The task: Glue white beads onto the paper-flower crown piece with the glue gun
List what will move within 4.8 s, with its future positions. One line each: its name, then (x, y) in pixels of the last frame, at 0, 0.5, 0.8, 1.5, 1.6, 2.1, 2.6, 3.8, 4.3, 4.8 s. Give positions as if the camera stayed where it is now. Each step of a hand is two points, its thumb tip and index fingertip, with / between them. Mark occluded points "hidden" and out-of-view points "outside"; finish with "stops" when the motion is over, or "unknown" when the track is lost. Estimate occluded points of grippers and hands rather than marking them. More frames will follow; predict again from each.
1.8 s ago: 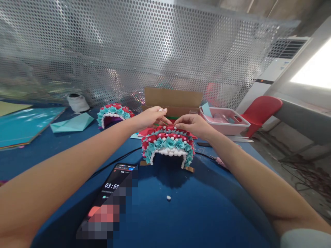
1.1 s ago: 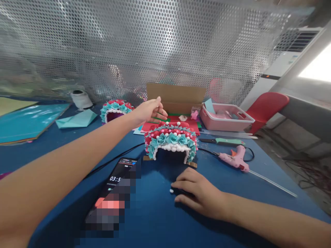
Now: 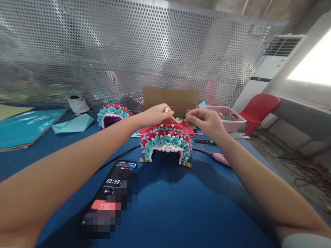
white bead: (167, 110) (157, 109) (152, 113) (146, 121) (146, 121) (147, 116) (149, 116) (151, 115) (151, 115) (142, 105)
left hand: (176, 113)/(170, 115) (166, 116)/(161, 114) (162, 119)/(157, 117) (155, 124)/(149, 124) (154, 124)/(148, 124) (155, 120)/(150, 119) (156, 120)/(152, 119) (161, 122)/(156, 117) (161, 125)/(155, 118) (143, 99)/(147, 106)
right hand: (186, 116)/(187, 116) (189, 115)/(188, 118) (187, 118)/(189, 119) (183, 122)/(184, 123) (185, 122)/(185, 122) (185, 123)/(185, 125) (184, 126)/(184, 125) (183, 129)/(183, 127) (185, 127)/(182, 127) (198, 115)/(195, 115)

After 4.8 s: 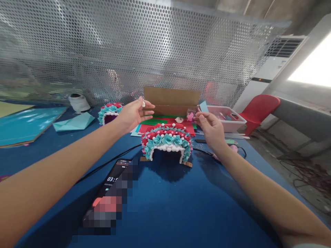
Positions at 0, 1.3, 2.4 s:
left hand: (145, 98)/(149, 105) (174, 135)/(164, 127) (167, 149)/(163, 149)
right hand: (199, 115)/(197, 115) (175, 139)/(172, 139) (204, 107)/(205, 105)

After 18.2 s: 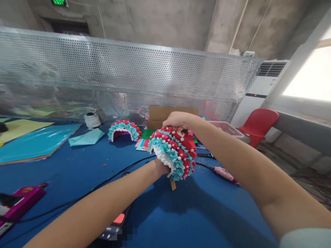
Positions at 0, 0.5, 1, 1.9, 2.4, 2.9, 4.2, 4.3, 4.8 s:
red and teal paper-flower crown piece: (173, 152) (170, 158) (168, 160) (171, 159) stops

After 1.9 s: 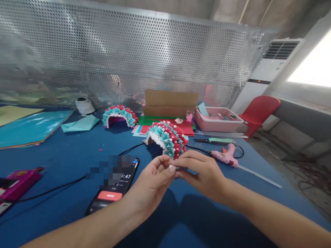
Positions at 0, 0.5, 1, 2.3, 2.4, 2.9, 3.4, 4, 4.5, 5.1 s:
left hand: (176, 167)/(170, 157) (179, 178)/(174, 173) (176, 174)/(173, 172) (162, 160)/(164, 168) (164, 157)/(160, 152) (150, 138)/(147, 155) unknown
right hand: (177, 171)/(171, 166) (180, 186)/(173, 183) (191, 159)/(187, 159) (194, 148)/(194, 147) (195, 142)/(193, 143) (188, 146)/(189, 146) (186, 146)/(188, 144) (183, 143)/(184, 145) (183, 145)/(183, 145) (194, 144)/(191, 142)

